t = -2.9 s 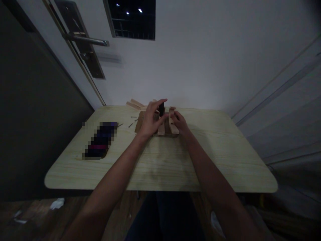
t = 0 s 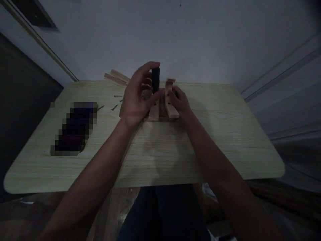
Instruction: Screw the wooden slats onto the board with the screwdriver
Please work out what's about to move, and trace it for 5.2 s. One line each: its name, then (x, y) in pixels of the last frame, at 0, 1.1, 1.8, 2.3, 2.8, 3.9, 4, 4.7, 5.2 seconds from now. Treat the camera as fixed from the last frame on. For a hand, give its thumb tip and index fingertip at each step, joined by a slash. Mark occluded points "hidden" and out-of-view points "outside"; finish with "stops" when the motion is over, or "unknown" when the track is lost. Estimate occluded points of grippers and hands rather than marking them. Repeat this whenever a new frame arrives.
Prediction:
left hand: (168, 98)/(157, 66) (166, 97)/(156, 67) (162, 94)/(160, 60) (161, 95)/(155, 66) (163, 95)/(157, 57) unknown

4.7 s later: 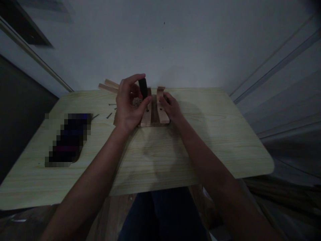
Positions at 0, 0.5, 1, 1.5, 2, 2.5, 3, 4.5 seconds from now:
left hand: (154, 99)/(143, 77) (153, 103)/(148, 77) (153, 101)/(146, 75) (155, 103)/(148, 78) (153, 100)/(143, 72) (155, 104)/(153, 79) (154, 101)/(147, 74) (153, 105)/(144, 72)

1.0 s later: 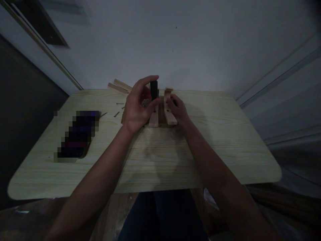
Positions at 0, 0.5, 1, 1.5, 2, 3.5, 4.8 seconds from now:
left hand: (162, 103)/(157, 77) (164, 104)/(159, 79) (162, 101)/(155, 74) (165, 105)/(164, 81) (164, 102)/(158, 76) (162, 106)/(155, 74) (162, 103)/(155, 81)

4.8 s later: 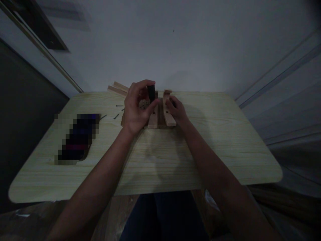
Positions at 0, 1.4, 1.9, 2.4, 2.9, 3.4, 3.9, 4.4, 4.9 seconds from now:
left hand: (161, 105)/(154, 83) (160, 105)/(156, 76) (160, 105)/(152, 80) (161, 108)/(155, 82) (160, 103)/(145, 73) (163, 108)/(155, 82) (160, 104)/(145, 76) (161, 104)/(151, 82) (159, 106)/(154, 80)

